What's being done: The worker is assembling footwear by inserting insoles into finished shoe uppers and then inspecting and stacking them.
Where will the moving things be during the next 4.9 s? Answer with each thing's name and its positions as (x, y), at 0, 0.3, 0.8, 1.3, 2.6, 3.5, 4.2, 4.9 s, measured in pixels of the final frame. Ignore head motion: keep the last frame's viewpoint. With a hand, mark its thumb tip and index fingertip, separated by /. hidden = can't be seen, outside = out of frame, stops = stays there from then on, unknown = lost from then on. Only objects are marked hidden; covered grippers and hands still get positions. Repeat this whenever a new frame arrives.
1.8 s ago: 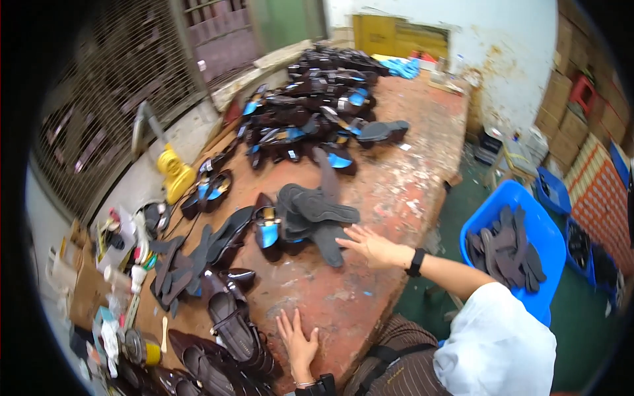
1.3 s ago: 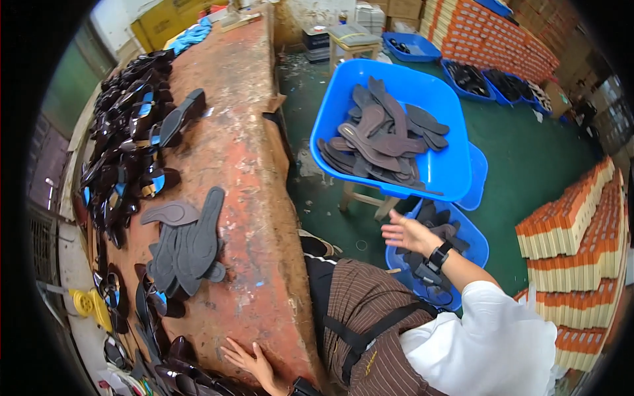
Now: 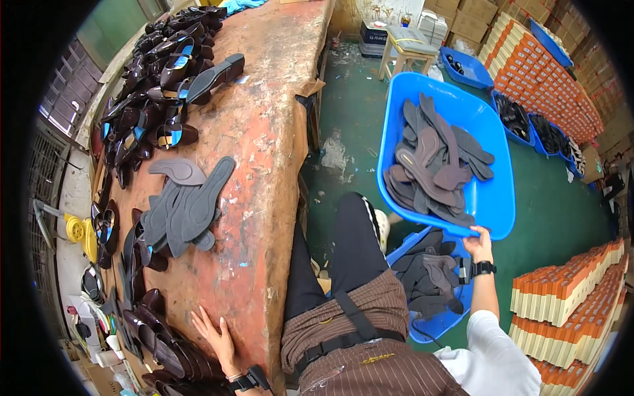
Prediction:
blue plastic tub of insoles: (446, 156) (447, 158) (448, 164) (432, 140) hidden hidden hidden hidden
bunch of glossy burgundy shoes: (149, 104) (149, 104) (149, 104) (149, 104) (168, 84) (150, 116) (126, 152) (138, 80)
left hand: (222, 321)/(200, 307) (241, 272)/(207, 255) (287, 279)/(266, 241) (270, 273)/(274, 251) (134, 70)/(130, 77) (125, 127)/(122, 134) (79, 219)/(75, 222) (163, 55)/(170, 78)
right hand: (470, 227)/(473, 225) (487, 235)/(488, 232) (484, 268)/(487, 259) (455, 137)/(451, 141) (197, 53)/(197, 65) (177, 84)/(168, 100) (160, 111)/(159, 117) (212, 8)/(216, 16)

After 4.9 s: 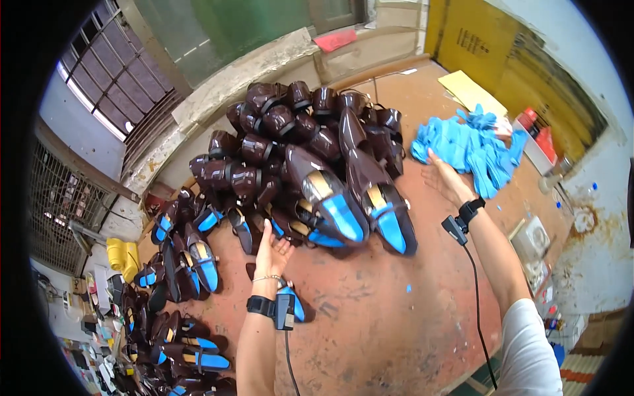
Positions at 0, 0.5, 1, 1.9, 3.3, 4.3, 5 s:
bunch of glossy burgundy shoes: (332, 158) (329, 163) (330, 160) (179, 239) hidden hidden hidden
bunch of glossy burgundy shoes: hidden hidden hidden hidden (326, 176) (233, 237) hidden
left hand: (265, 223)/(273, 236) (287, 128)/(276, 102) (311, 132)/(302, 94) (151, 296)/(141, 268) (301, 164)/(253, 142) (188, 313)/(151, 246) (123, 321)/(108, 308)
right hand: (429, 149)/(425, 158) (370, 138)/(367, 105) (377, 139)/(372, 112) (239, 265)/(212, 225) (343, 155)/(353, 128) (263, 278)/(247, 241) (281, 213)/(282, 195)

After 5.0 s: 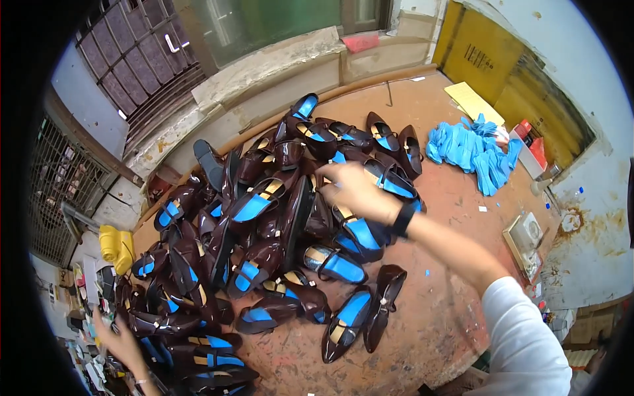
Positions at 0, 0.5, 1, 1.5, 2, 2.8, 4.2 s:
bunch of glossy burgundy shoes: (352, 203) (358, 183) (361, 204) (312, 286) (181, 328) hidden hidden
bunch of glossy burgundy shoes: (258, 208) (258, 208) (258, 208) (258, 208) (258, 208) (262, 213) (152, 370)
glossy burgundy strap shoe: hidden hidden hidden (393, 225) (382, 283) stops
left hand: (120, 321)/(102, 306) (339, 184)/(337, 143) (337, 207)/(333, 189) (258, 351)/(255, 352) (142, 357)/(128, 341) (242, 213)/(217, 192) (151, 392)/(157, 386)
right hand: (319, 197)/(318, 179) (357, 157)/(364, 140) (361, 188)/(371, 185) (316, 345)/(312, 320) (255, 325)/(233, 309) (319, 204)/(315, 204) (241, 293)/(241, 281)

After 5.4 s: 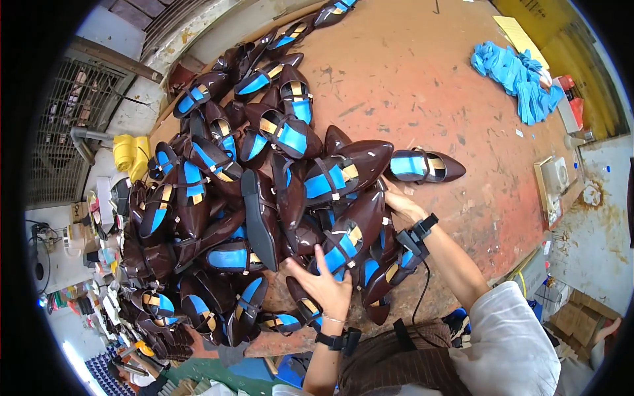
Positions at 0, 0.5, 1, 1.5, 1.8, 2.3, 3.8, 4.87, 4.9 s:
bunch of glossy burgundy shoes: (332, 208) (271, 265) (113, 325) (130, 254) (130, 250) (123, 246) hidden hidden hidden
glossy burgundy strap shoe: (424, 166) (424, 166) (424, 166) (424, 166) (433, 172) (410, 222) hidden hidden hidden
left hand: (347, 272)/(317, 244) (294, 308)/(279, 302) (141, 346)/(118, 342) (140, 282)/(125, 281) (141, 286)/(126, 286) (136, 288)/(120, 290) (168, 226)/(160, 224) (129, 269)/(122, 265) (128, 275)/(120, 270)
right hand: (371, 195)/(364, 181) (318, 257)/(310, 233) (114, 311)/(117, 280) (345, 235)/(342, 220) (394, 175)/(421, 160) (388, 258)/(406, 251) (314, 30)/(334, 6) (145, 232)/(123, 218) (139, 248)/(117, 235)

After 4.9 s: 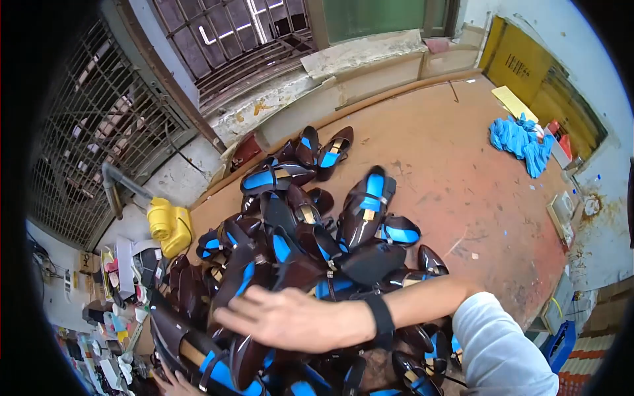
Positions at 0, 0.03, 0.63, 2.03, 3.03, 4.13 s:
left hand: (174, 359)/(160, 351) (172, 366)/(158, 357) outside outside outside outside
right hand: (262, 326)/(227, 307) (254, 346)/(217, 330) outside outside outside outside

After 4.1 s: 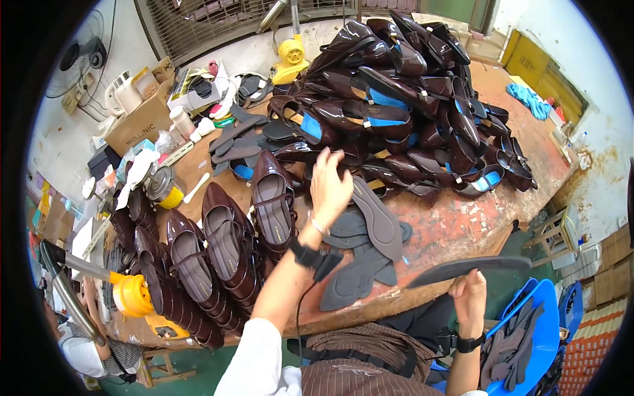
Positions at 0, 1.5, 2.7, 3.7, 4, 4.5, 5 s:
single grey insole: (469, 269) (457, 239) (344, 295) (345, 286) (342, 282) stops
glossy burgundy pointed shoe: hidden (340, 283) (340, 293) (340, 270) stops
left hand: (345, 176)/(340, 156) (315, 316)/(313, 311) (330, 331)/(284, 294) (365, 325)/(355, 312) (364, 323)/(354, 308) (364, 323)/(356, 308) (366, 323)/(356, 313)
right hand: (473, 269)/(467, 279) (463, 240)/(452, 221) (326, 316)/(310, 308) (355, 299)/(353, 288) (346, 279)/(335, 265) (346, 281)/(341, 259) (343, 272)/(341, 255)

